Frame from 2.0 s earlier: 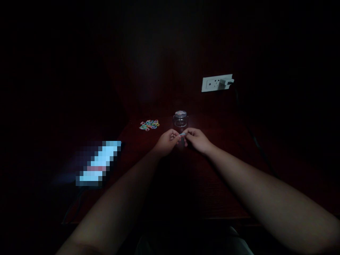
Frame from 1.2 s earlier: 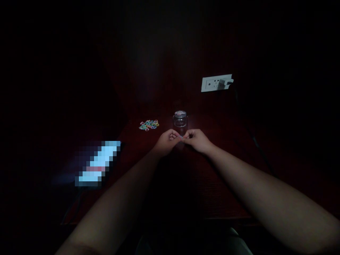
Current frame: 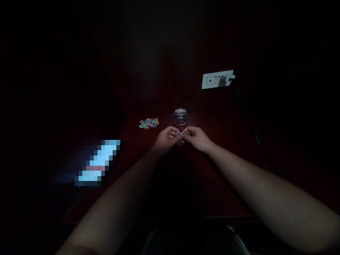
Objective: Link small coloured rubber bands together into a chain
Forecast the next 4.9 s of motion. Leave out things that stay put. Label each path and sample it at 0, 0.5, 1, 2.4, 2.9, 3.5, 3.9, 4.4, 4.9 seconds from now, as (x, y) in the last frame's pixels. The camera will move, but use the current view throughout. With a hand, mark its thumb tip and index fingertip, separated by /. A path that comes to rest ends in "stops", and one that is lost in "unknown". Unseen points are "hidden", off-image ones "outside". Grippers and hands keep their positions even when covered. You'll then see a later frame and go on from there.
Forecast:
short chain of rubber bands: (180, 134) (179, 134) (179, 135) (180, 134) (183, 134) (186, 140) (180, 133) stops
right hand: (180, 137)/(182, 136) (180, 138)/(180, 130) (179, 138)/(178, 135) (183, 136)/(181, 135) (183, 136)/(184, 137) (187, 141)/(189, 142) (181, 136)/(181, 136) (182, 137)/(183, 137) (181, 136)/(185, 137)

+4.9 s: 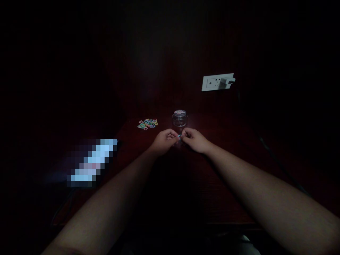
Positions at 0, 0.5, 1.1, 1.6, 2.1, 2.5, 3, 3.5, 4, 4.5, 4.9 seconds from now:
right hand: (180, 138)/(184, 139) (179, 137)/(180, 136) (179, 137)/(182, 136) (180, 137)/(179, 136) (179, 140)/(178, 138) (179, 138)/(180, 138) (179, 138)/(181, 137) (180, 138)/(182, 137) (179, 136)/(180, 137) (183, 134)/(182, 132) (179, 136)/(180, 136)

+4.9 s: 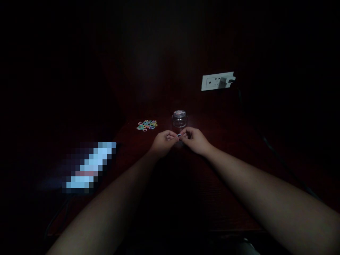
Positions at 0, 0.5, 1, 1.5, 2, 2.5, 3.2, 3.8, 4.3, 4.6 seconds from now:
right hand: (179, 138)/(180, 137) (181, 137)/(182, 137) (180, 137)/(180, 139) (180, 135)/(181, 136) (183, 131)/(186, 133) (180, 136)/(182, 137) (179, 137)/(180, 138) (181, 145)/(182, 145) (183, 142)/(183, 144) (180, 138)/(181, 140)

